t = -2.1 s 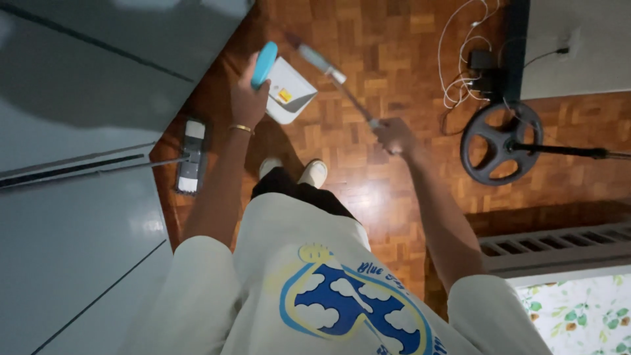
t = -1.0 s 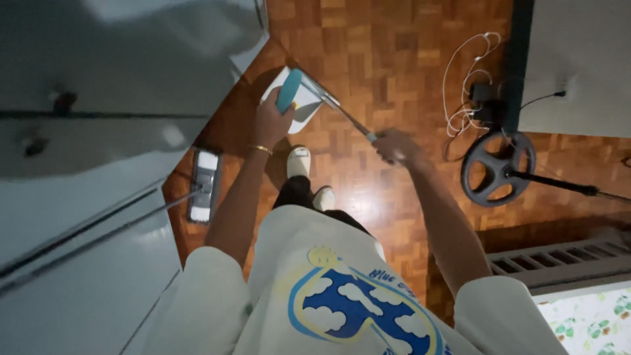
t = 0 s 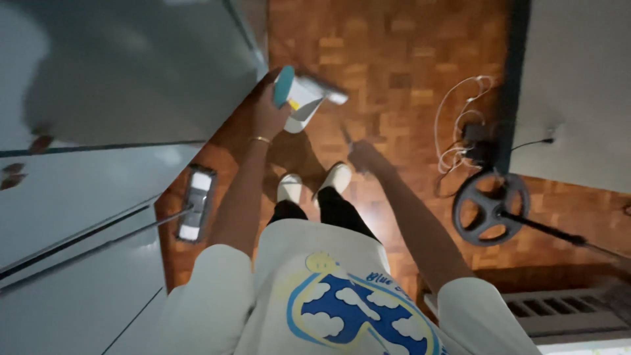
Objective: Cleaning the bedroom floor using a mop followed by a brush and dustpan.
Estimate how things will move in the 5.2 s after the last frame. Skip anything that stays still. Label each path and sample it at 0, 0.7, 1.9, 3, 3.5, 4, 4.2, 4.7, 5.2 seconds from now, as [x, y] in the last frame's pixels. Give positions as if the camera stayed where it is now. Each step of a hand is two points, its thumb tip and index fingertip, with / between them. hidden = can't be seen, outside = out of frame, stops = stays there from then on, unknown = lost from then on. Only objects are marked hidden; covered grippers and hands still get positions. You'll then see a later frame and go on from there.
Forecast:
white dustpan with blue handle: [297, 99] [329, 54] outside [391, 25] [451, 115] [475, 209] [478, 232] [485, 253] [509, 293]
long-handled sweeping brush: [336, 115] [399, 65] [384, 14] [402, 76] [463, 153] [475, 253] [466, 269] [446, 275] [500, 329]
left hand: [292, 106]/[282, 86] [315, 61]/[307, 38] outside [387, 19]/outside [444, 104]/[456, 83] [465, 201]/[482, 192] [470, 227]/[486, 217] [477, 260]/[493, 256] [506, 293]/[521, 290]
right hand: [351, 155]/[352, 157] [420, 106]/[418, 108] [410, 58]/[407, 62] [417, 111]/[415, 112] [459, 196]/[453, 199] [465, 289]/[456, 287] [446, 295]/[441, 293] [426, 304]/[418, 298] [477, 354]/[468, 347]

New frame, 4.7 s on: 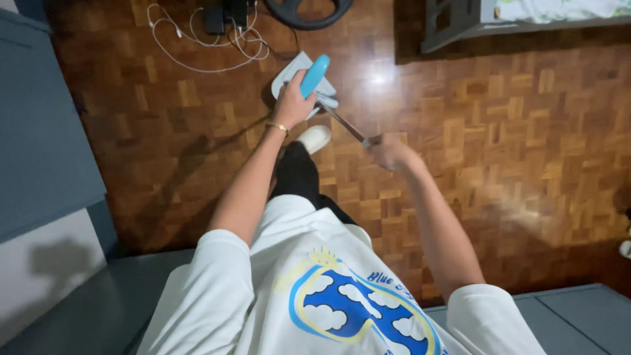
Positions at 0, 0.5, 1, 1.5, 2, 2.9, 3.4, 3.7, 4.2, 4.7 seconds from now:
white dustpan with blue handle: [306, 83] [360, 36] outside outside outside outside outside outside outside outside
long-handled sweeping brush: [341, 120] [408, 44] [431, 8] outside outside outside outside outside outside outside
left hand: [315, 93]/[310, 71] [360, 42]/[356, 17] [397, 16]/outside outside outside outside outside outside outside outside
right hand: [370, 151]/[369, 151] [434, 85]/[432, 86] [446, 52]/[440, 57] [478, 21]/[473, 33] outside outside outside outside outside outside

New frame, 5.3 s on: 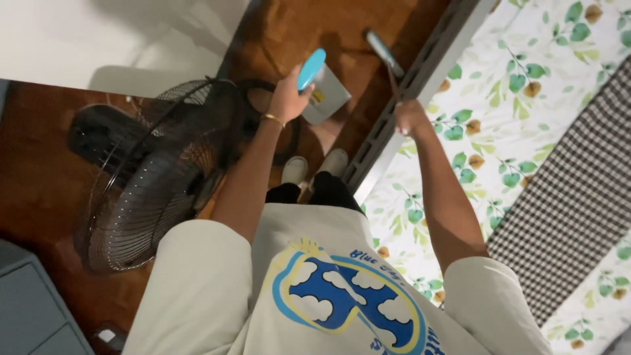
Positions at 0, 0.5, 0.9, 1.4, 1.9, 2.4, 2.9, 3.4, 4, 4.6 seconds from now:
white dustpan with blue handle: [319, 89] [321, 66] [289, 33] [270, 19] [260, 14] [254, 9] [248, 9] [238, 8] outside outside
long-handled sweeping brush: [390, 75] [355, 84] [365, 36] outside outside [322, 4] outside outside outside outside
left hand: [308, 85]/[300, 61] [315, 68]/[302, 47] [295, 40]/[277, 22] [283, 25]/[263, 12] [266, 24]/[246, 14] [261, 14]/[241, 7] [255, 21]/[236, 11] [244, 24]/[221, 11] [254, 2]/outside outside
right hand: [399, 122]/[400, 120] [368, 133]/[369, 134] [391, 70]/[391, 77] [388, 30]/[396, 27] [341, 34]/[344, 29] [375, 16]/[379, 21] outside [339, 15]/[339, 17] outside [363, 20]/[365, 21]

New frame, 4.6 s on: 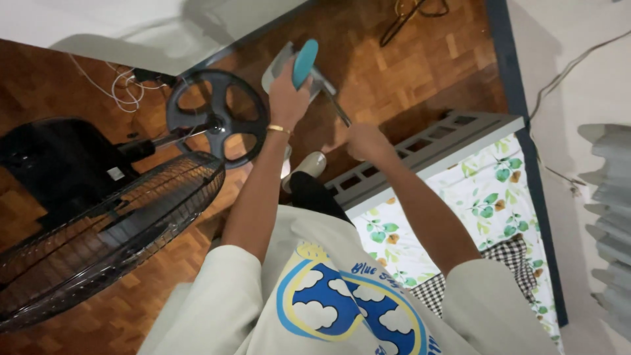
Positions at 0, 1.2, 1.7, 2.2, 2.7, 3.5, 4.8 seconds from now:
white dustpan with blue handle: [296, 72] [320, 56] [340, 96] [352, 117] [345, 114] [393, 120] [451, 68]
long-handled sweeping brush: [334, 102] [349, 85] [373, 132] [413, 142] [356, 155] [431, 135] [496, 98]
left hand: [308, 80]/[294, 58] [308, 59]/[306, 31] [338, 87]/[343, 68] [346, 106]/[357, 91] [346, 107]/[353, 90] [385, 112]/[391, 96] [451, 75]/[450, 53]
right hand: [361, 147]/[362, 147] [341, 138]/[338, 140] [407, 190]/[406, 182] [391, 183]/[394, 188] [367, 200]/[370, 202] [409, 182]/[410, 183] [483, 141]/[482, 145]

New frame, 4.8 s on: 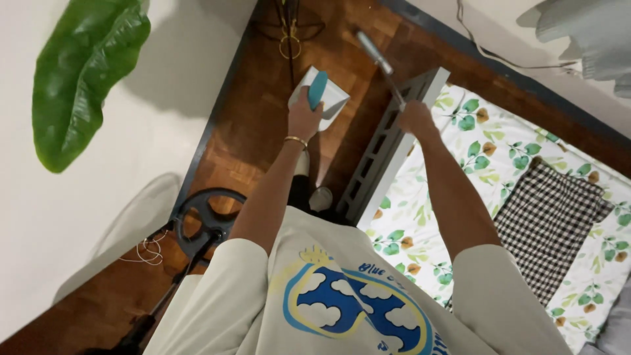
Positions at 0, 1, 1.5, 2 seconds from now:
white dustpan with blue handle: [318, 97] [331, 63] [346, 55] [366, 54]
long-handled sweeping brush: [387, 77] [390, 58] [400, 40] [400, 80]
left hand: [322, 103]/[309, 86] [345, 75]/[333, 62] [353, 65]/[342, 48] [368, 47]/[362, 33]
right hand: [403, 119]/[409, 119] [419, 111]/[423, 98] [419, 94]/[419, 89] [440, 93]/[435, 97]

